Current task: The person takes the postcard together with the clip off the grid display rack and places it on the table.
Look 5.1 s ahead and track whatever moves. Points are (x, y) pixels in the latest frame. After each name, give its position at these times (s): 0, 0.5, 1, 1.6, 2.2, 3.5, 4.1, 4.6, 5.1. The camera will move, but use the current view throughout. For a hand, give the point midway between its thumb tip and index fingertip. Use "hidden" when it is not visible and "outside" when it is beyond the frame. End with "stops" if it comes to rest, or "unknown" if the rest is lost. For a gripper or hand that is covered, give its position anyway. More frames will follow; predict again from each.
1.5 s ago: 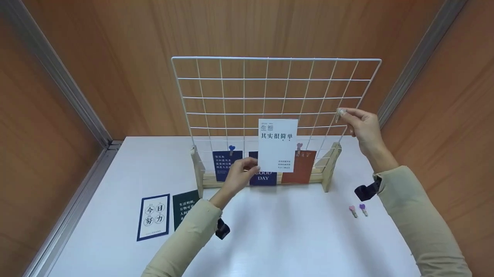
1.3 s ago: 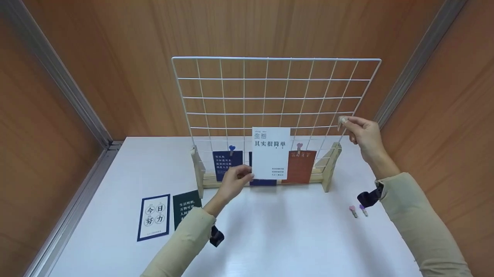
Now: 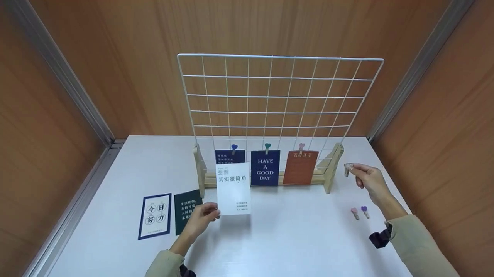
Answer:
white postcard with Chinese text: (234, 189) (226, 203) (222, 212) stops
white heart clip: (347, 170) (343, 185) (346, 199) (351, 211) (347, 214) stops
left hand: (216, 209) (210, 223) (206, 230) (205, 228) (204, 228) (209, 202) (212, 187) (212, 172) (213, 168)
right hand: (344, 168) (340, 184) (343, 196) (347, 207) (343, 211) (330, 186) (297, 172) (275, 164) (254, 158)

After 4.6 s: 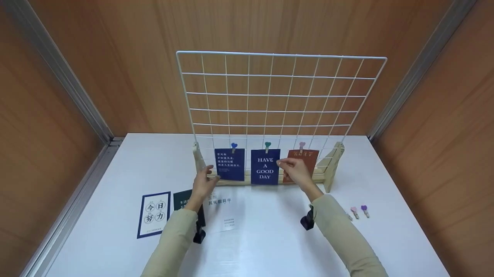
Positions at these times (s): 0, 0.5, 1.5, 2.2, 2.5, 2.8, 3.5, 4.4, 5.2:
blue postcard with Chinese text: (230, 165) (230, 165) (230, 165) (230, 166) (230, 166) (230, 166) (230, 168) (231, 173) (234, 181)
blue heart clip: (234, 147) (234, 147) (234, 147) (234, 147) (234, 147) (234, 147) (235, 147) (241, 151) (259, 166)
left hand: (212, 171) (212, 166) (214, 167) (213, 167) (213, 167) (213, 167) (212, 169) (213, 175) (216, 184)
right hand: (275, 163) (254, 157) (235, 144) (231, 143) (230, 143) (230, 143) (231, 144) (237, 147) (255, 162)

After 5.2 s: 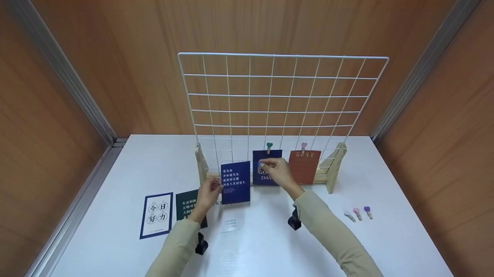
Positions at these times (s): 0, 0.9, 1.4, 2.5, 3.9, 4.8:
blue postcard with Chinese text: (235, 182) (247, 195) (251, 202) (256, 213) stops
blue heart clip: (261, 167) (274, 179) (280, 187) (301, 203) (337, 214) (337, 215)
left hand: (218, 185) (230, 196) (234, 203) (237, 212) (238, 214) (235, 211)
right hand: (257, 163) (272, 176) (277, 184) (297, 201) (335, 211) (335, 207)

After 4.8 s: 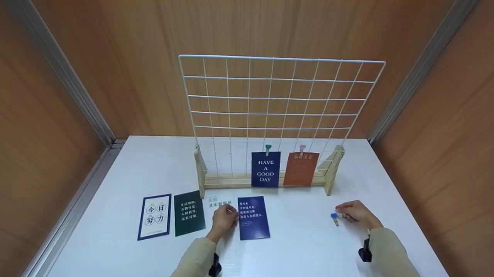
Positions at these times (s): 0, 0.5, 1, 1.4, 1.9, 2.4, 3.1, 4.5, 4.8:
left hand: (233, 213) (235, 198) (240, 182) (242, 176) (247, 172) (250, 169) (251, 167) (250, 171) (251, 172)
right hand: (333, 209) (318, 187) (292, 168) (282, 161) (272, 156) (267, 151) (264, 147) stops

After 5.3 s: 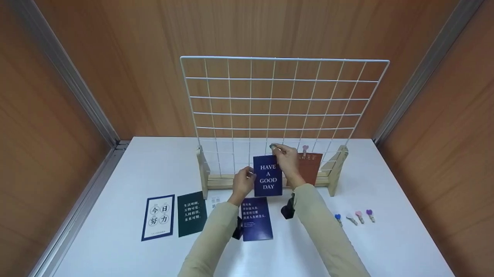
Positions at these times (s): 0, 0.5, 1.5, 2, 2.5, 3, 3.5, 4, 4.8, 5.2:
navy HAVE A GOOD DAY postcard: (268, 175) (268, 180) (275, 198) (279, 206) (284, 213) (287, 217) stops
green heart clip: (273, 149) (278, 156) (303, 177) (316, 188) (331, 194) (340, 199) (341, 206) stops
left hand: (252, 174) (251, 179) (258, 195) (261, 203) (267, 209) (270, 212) (269, 214) (266, 211) (272, 188) (277, 181)
right hand: (269, 147) (274, 154) (299, 175) (312, 186) (329, 192) (337, 198) (337, 206) (340, 207) (337, 183) (331, 168)

